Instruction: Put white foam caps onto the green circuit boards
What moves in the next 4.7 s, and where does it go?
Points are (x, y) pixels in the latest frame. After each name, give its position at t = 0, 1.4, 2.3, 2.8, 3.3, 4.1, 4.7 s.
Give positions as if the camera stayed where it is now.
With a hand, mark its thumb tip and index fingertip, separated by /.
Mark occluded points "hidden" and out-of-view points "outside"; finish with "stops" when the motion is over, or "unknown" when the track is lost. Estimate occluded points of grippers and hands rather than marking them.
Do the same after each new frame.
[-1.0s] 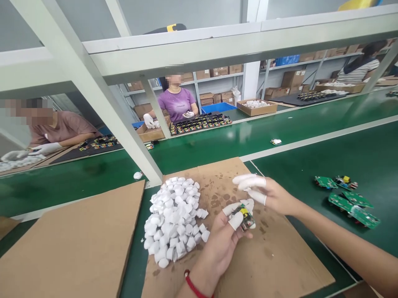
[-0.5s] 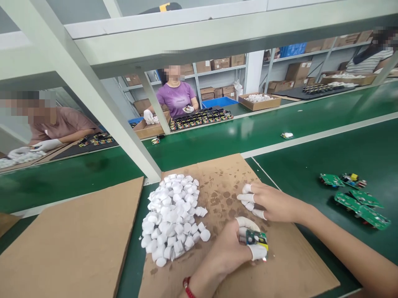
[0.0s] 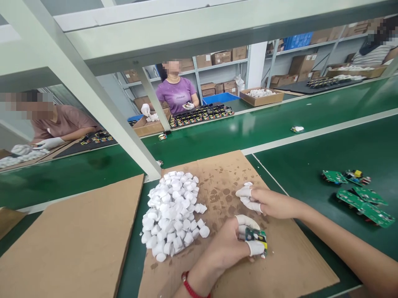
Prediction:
green circuit board: (256, 237) (243, 221) (246, 216) (250, 220) (239, 215) (239, 207) (252, 224)
left hand: (270, 250)/(260, 233) (250, 225)/(247, 215) (254, 218)/(253, 210) (254, 224)/(257, 206) (236, 202)/(246, 211) (243, 210)/(238, 196) (249, 222)/(256, 208)
right hand: (247, 204)/(243, 208) (246, 187)/(243, 178) (253, 176)/(248, 170) (242, 209)/(231, 197) (245, 184)/(243, 184) (249, 187)/(243, 173) (270, 236)/(252, 214)

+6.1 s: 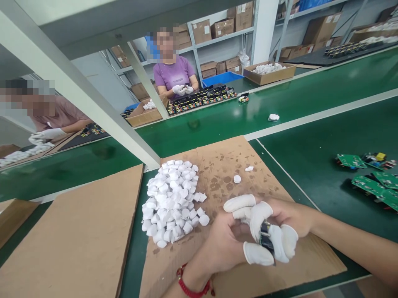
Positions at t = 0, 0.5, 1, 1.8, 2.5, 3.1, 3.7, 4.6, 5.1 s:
green circuit board: (266, 238) (267, 241) (267, 237) (260, 231) (262, 228) (259, 230) (262, 253) (267, 250) (265, 238)
white foam cap: (279, 243) (279, 249) (280, 246) (266, 224) (262, 216) (260, 216) (270, 241) (271, 241) (269, 233)
left hand: (280, 278)/(269, 216) (274, 268)/(266, 210) (276, 273)/(263, 212) (272, 238)/(264, 204) (260, 220)/(260, 201) (252, 214)/(264, 213) (261, 235)/(266, 211) (263, 231)/(266, 216) (268, 234)/(270, 217)
right hand: (283, 261)/(263, 252) (289, 261)/(262, 254) (287, 237)/(259, 253) (268, 244)/(238, 235) (261, 229)/(229, 220) (274, 238)/(228, 206) outside/(245, 241) outside/(259, 266) (300, 265)/(235, 226)

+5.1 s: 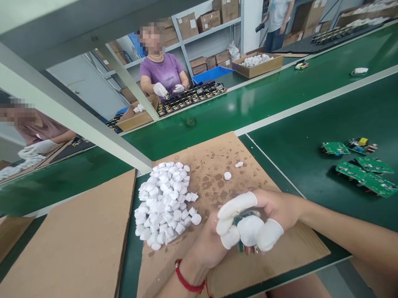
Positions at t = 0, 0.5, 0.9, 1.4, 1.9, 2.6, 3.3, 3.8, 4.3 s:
green circuit board: (246, 235) (242, 232) (238, 230) (236, 228) (238, 231) (234, 229) (228, 223) (215, 235) (215, 149)
white foam cap: (250, 230) (248, 241) (243, 240) (240, 224) (241, 227) (234, 221) (230, 215) (221, 231) (220, 148)
left hand: (250, 230)/(256, 212) (249, 257)/(254, 216) (252, 256)/(250, 208) (247, 219)/(252, 202) (253, 220)/(260, 219) (242, 217)/(254, 224) (228, 200)/(250, 213) (229, 198)/(238, 212) (218, 189)/(245, 207)
right hand: (274, 260)/(216, 227) (260, 222)/(228, 244) (258, 223)/(234, 239) (243, 213)/(225, 227) (241, 215)/(239, 231) (238, 227)/(231, 233) (241, 202)/(213, 198) (240, 234)/(218, 213) (226, 146)/(230, 131)

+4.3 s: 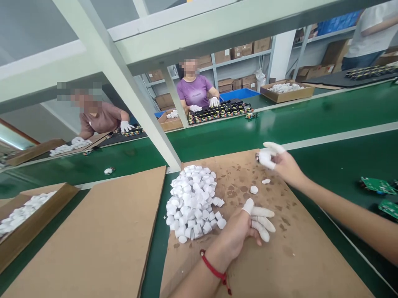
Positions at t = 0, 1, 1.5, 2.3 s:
green circuit board: (262, 158) (301, 136) stops
green circuit board: (376, 185) (381, 183) (308, 188) (281, 291)
white foam cap: (266, 158) (300, 134) stops
white foam cap: (254, 190) (254, 190) (254, 190) (244, 201)
left hand: (251, 196)/(275, 220) (271, 212)/(278, 222) (276, 216)/(276, 215) outside
right hand: (258, 160)/(262, 147) (382, 186)/(370, 180) (300, 202)/(299, 183) (250, 211)/(244, 214)

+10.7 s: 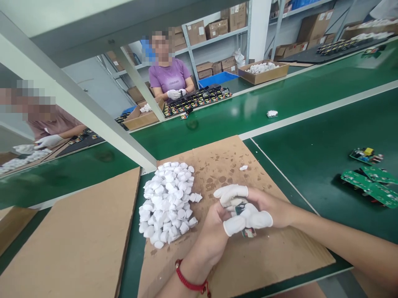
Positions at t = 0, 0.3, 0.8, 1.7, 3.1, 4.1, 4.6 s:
green circuit board: (245, 219) (246, 217) (244, 212) (249, 228) (254, 232) (244, 229) (249, 233)
white foam cap: (250, 213) (250, 212) (250, 210) (251, 221) (265, 240) (248, 232) (255, 237)
left hand: (252, 218)/(247, 197) (254, 217)/(254, 204) (248, 213)/(250, 198) (250, 226)/(251, 199) (264, 265)/(257, 211) (252, 239)/(253, 206) (260, 248)/(254, 196)
right hand: (244, 228)/(225, 212) (242, 227)/(228, 221) (243, 231)/(221, 210) (267, 238)/(229, 225) (269, 259)/(249, 249) (267, 226)/(235, 223) (269, 246)/(242, 238)

